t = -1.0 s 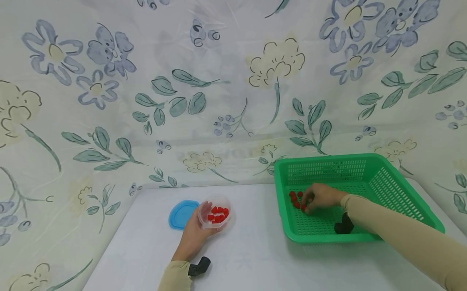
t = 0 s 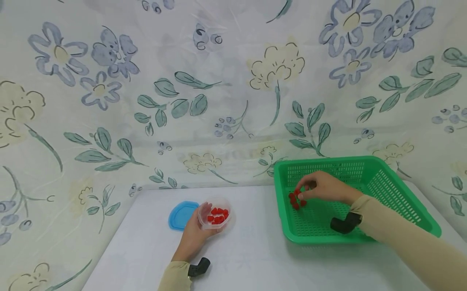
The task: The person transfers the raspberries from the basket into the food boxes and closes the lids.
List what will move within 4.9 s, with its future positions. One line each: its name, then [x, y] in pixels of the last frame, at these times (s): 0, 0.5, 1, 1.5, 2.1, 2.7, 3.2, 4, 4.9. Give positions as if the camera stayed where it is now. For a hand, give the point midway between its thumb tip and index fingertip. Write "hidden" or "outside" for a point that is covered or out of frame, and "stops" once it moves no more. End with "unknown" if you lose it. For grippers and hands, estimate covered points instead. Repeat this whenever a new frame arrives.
red raspberry: [297, 192] [289, 193] [269, 199] [250, 204] [231, 207] [217, 208] [215, 208] [215, 210] hidden
right hand: [284, 193] [276, 195] [257, 202] [238, 206] [219, 207] [206, 209] [205, 209] [204, 207] [230, 194]

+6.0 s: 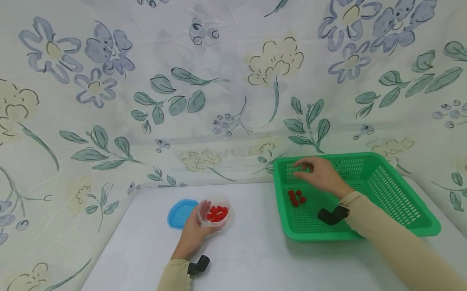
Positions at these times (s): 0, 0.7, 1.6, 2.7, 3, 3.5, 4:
red raspberry: [298, 192] [298, 192] [298, 192] [299, 189] [298, 184] [297, 175] [288, 176]
right hand: [281, 170] [290, 175] [287, 187] [284, 189] [283, 183] [283, 175] [275, 174]

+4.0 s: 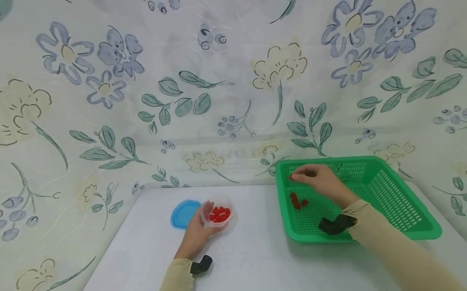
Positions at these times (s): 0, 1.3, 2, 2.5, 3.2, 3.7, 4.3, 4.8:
red raspberry: [291, 177] [238, 196] [227, 204] [222, 208] [222, 210] hidden hidden hidden
right hand: [278, 175] [228, 195] [217, 202] [215, 208] [215, 211] [215, 209] [220, 202] [247, 187]

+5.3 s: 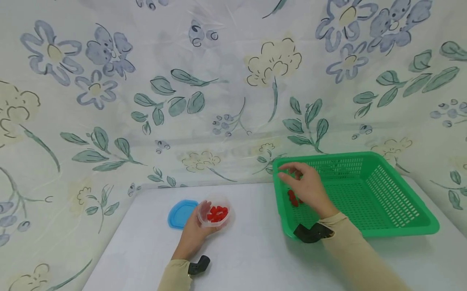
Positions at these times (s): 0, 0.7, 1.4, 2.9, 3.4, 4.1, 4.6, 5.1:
red raspberry: [302, 200] [302, 200] [302, 200] [301, 196] [298, 186] [301, 186] [291, 191] [275, 196]
right hand: [267, 172] [291, 164] [291, 182] [289, 197] [284, 186] [287, 186] [278, 193] [263, 197]

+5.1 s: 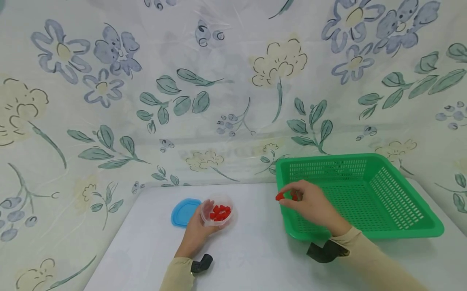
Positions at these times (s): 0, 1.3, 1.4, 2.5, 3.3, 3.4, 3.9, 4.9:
red raspberry: [279, 196] [240, 202] [237, 203] [221, 205] hidden hidden hidden hidden
right hand: [267, 197] [228, 204] [226, 204] [211, 204] [208, 203] [208, 203] [210, 201] [240, 192]

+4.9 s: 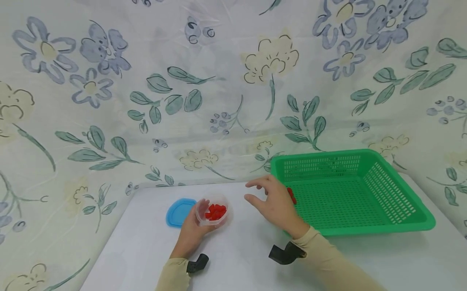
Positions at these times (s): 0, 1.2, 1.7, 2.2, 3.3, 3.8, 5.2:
red raspberry: [289, 190] [289, 190] [289, 190] [289, 190] [288, 190] [286, 182] [270, 172]
right hand: [234, 191] [272, 166] [280, 167] [281, 176] [274, 190] [272, 181] [258, 175]

